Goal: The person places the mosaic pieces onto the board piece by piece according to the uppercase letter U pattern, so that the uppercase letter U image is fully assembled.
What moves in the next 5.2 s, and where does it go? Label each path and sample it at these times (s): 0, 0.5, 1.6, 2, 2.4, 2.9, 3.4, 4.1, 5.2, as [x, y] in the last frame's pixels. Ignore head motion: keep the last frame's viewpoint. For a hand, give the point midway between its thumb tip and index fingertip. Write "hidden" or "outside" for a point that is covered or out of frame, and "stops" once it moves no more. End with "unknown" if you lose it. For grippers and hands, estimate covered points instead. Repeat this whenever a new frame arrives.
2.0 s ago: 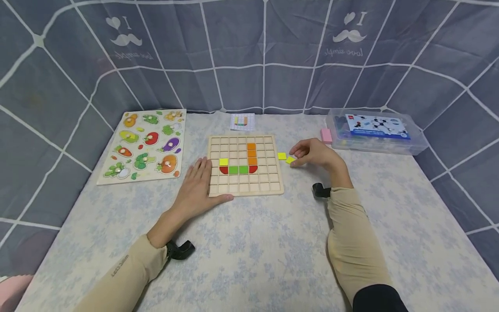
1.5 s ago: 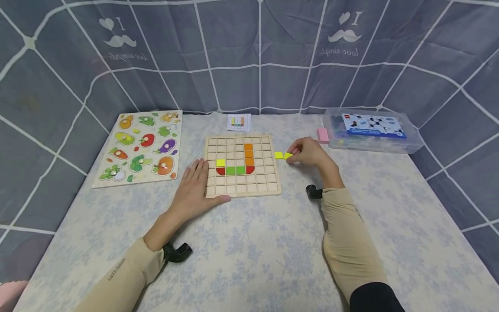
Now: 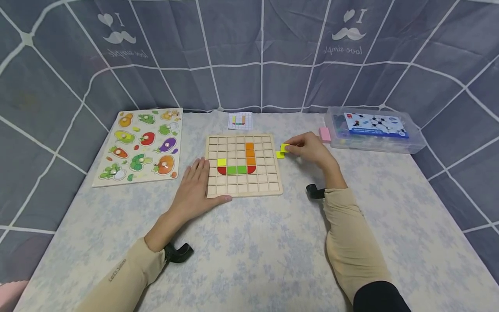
yellow square mosaic tile: [284, 148] [254, 146] [222, 154] stops
yellow square mosaic tile: [280, 155] [280, 155] [280, 155] [280, 155] [280, 155] [280, 155] [281, 154] [260, 147] [221, 147]
right hand: [282, 147] [253, 143] [220, 148] [240, 142] [262, 143] [280, 147] [280, 155] [258, 149] [219, 146]

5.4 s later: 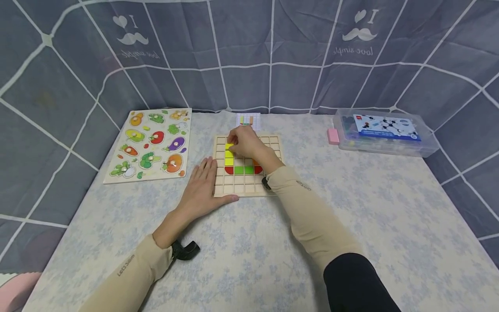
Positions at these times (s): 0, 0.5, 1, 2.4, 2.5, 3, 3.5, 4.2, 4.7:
right hand: [226, 145] [225, 146] [228, 151] [228, 169] [230, 169] [256, 157] [256, 158] [256, 156] [259, 150]

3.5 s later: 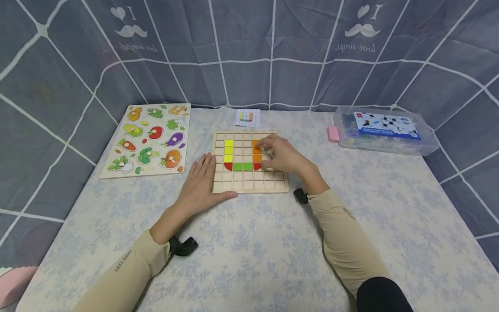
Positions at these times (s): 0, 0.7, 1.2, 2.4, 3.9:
right hand: [255, 155] [255, 153] [259, 147] [241, 166] [237, 164]

